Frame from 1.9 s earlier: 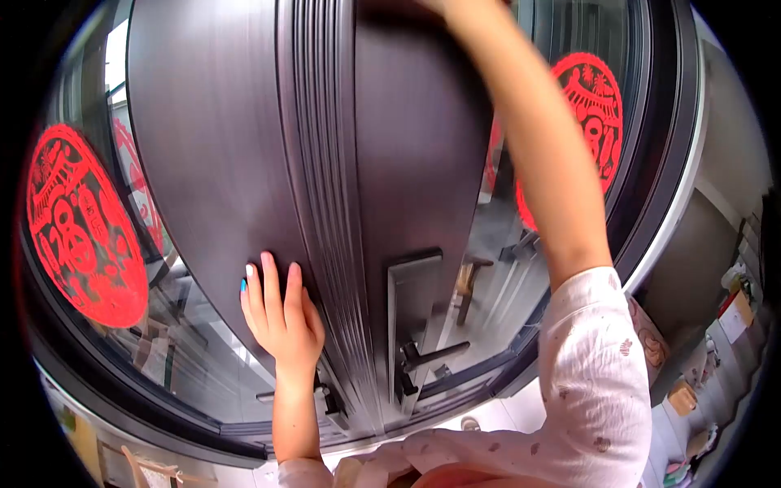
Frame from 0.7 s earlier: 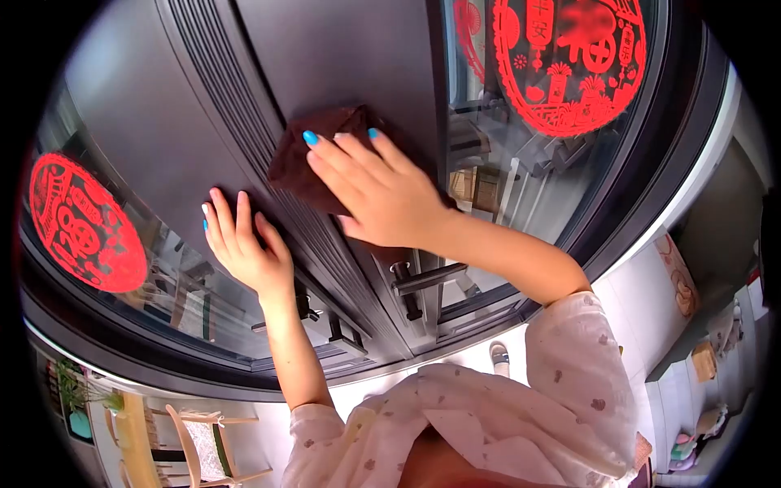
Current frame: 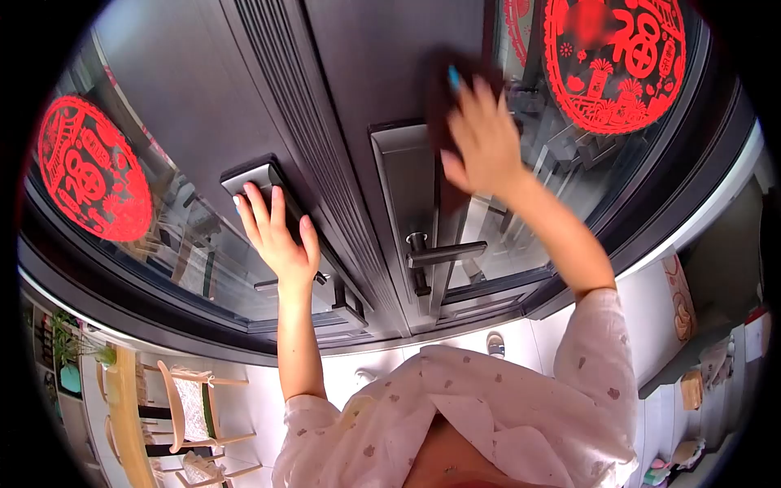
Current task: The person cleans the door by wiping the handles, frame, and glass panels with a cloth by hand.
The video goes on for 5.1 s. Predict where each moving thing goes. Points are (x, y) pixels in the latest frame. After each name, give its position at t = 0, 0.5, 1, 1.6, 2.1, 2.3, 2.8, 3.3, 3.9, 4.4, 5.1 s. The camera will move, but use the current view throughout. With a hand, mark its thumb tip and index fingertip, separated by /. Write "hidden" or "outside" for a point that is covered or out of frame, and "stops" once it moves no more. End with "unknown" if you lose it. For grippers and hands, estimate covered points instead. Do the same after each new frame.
dark brown cleaning cloth: (461, 110) (403, 135) (372, 143) (379, 128) (389, 176) (389, 105) (468, 168) (404, 206) (439, 270) (454, 227) (450, 237)
right hand: (437, 161)/(430, 114) (418, 180)/(376, 143) (405, 177)/(377, 163) (394, 139)/(372, 127) (396, 216)/(390, 200) (390, 130)/(368, 115) (454, 194)/(432, 170) (431, 225)/(388, 223) (438, 275)/(423, 267) (436, 248)/(434, 235) (415, 258)/(419, 238)

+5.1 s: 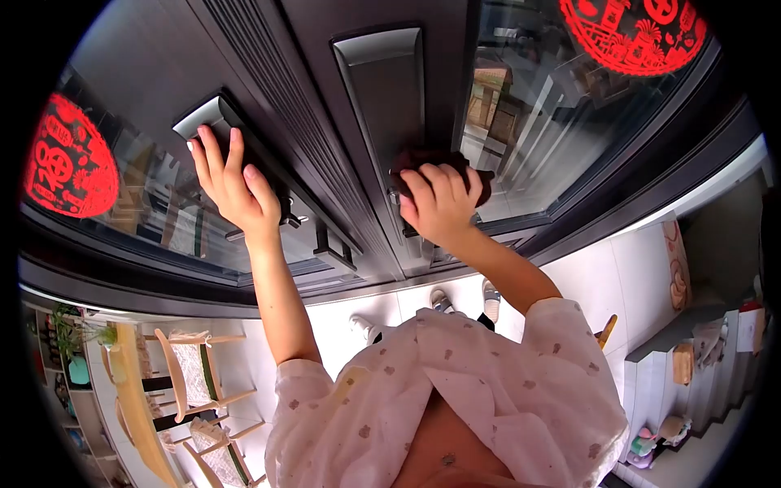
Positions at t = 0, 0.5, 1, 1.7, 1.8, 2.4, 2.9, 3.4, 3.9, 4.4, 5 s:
dark brown cleaning cloth: (439, 171) (459, 176) (460, 183) (389, 136) (375, 144) (367, 151) (389, 204) (382, 203) (438, 170) (438, 209) (448, 199)
right hand: (399, 195)/(403, 171) (405, 189)/(421, 174) (499, 154)/(471, 157) (339, 163)/(347, 115) (302, 171)/(323, 123) (308, 188)/(330, 142) (337, 225)/(355, 193) (408, 217)/(397, 212) (416, 199)/(405, 189) (423, 228)/(419, 219) (427, 217)/(421, 208)

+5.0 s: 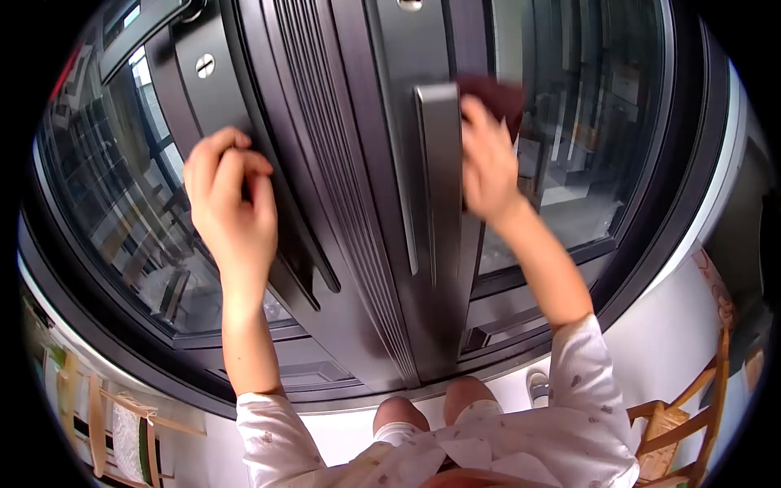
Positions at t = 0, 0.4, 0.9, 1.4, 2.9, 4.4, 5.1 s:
dark brown cleaning cloth: (493, 107) (459, 179) (482, 200) (394, 269) (459, 316) (488, 200) (475, 285)
left hand: (246, 172)/(249, 170) (238, 164)/(245, 160) (238, 159)/(244, 154) (343, 319)/(338, 309) (369, 314)/(344, 294) (365, 315)/(343, 296) unknown
right hand: (460, 168)/(447, 139) (449, 221)/(426, 208) (453, 239)/(456, 204) (366, 296)/(367, 263) (419, 324)/(425, 306) (467, 216)/(467, 176) (448, 291)/(449, 269)

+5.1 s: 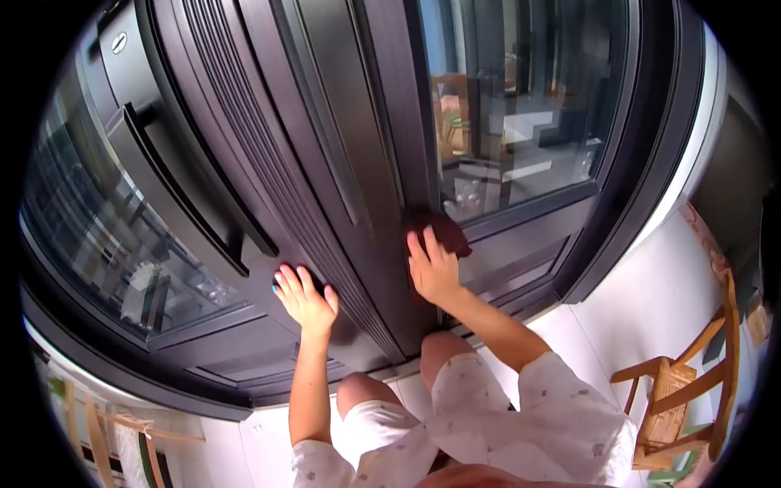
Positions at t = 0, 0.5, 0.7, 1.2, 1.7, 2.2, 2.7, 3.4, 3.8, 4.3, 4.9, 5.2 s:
dark brown cleaning cloth: (439, 238) (441, 155) (434, 284) (398, 281) (434, 218) (438, 282) (408, 318) (410, 323) (420, 236) (427, 299) (421, 335) (429, 293)
right hand: (409, 249)/(406, 222) (403, 180)/(413, 141) (398, 297)/(404, 274) (362, 299)/(356, 280) (379, 246)/(388, 216) (392, 300)/(405, 274) (386, 330)/(383, 318) (379, 335)/(379, 319) (357, 261)/(380, 226) (388, 304)/(417, 292) (429, 329)/(436, 332) (391, 291)/(422, 286)

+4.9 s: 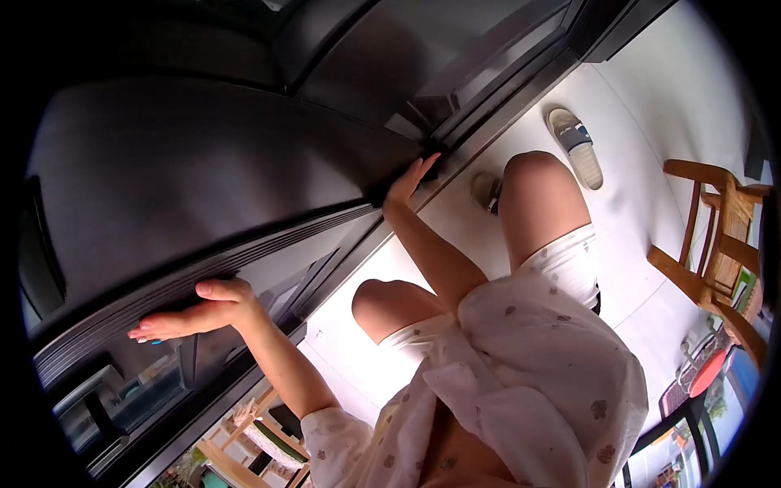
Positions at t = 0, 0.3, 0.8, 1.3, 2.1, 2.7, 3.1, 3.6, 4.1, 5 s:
dark brown cleaning cloth: (409, 168) (364, 145) (497, 88) (536, 77) (520, 72) (517, 75) (561, 37) (504, 85) (539, 60) (401, 132)
right hand: (414, 158)/(429, 152) (292, 193)/(345, 141) unknown

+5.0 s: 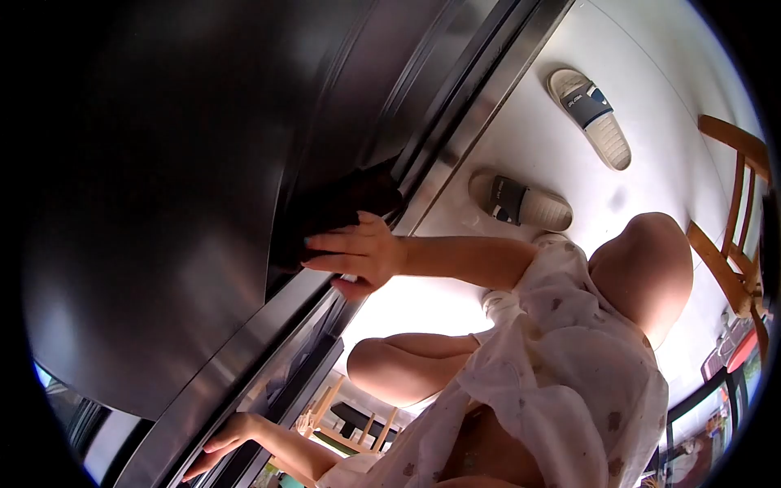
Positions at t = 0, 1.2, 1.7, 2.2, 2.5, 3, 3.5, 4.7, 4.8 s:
dark brown cleaning cloth: (336, 213) outside (392, 62) outside outside outside (353, 143) (452, 88) (476, 64)
left hand: (200, 451)/(179, 472) (205, 448)/(185, 459) (207, 443)/(186, 455) (205, 433)/(182, 447) (207, 438)/(184, 452) (207, 447)/(184, 460) (210, 451)/(185, 464) (209, 448)/(191, 473) (211, 441)/(191, 466)

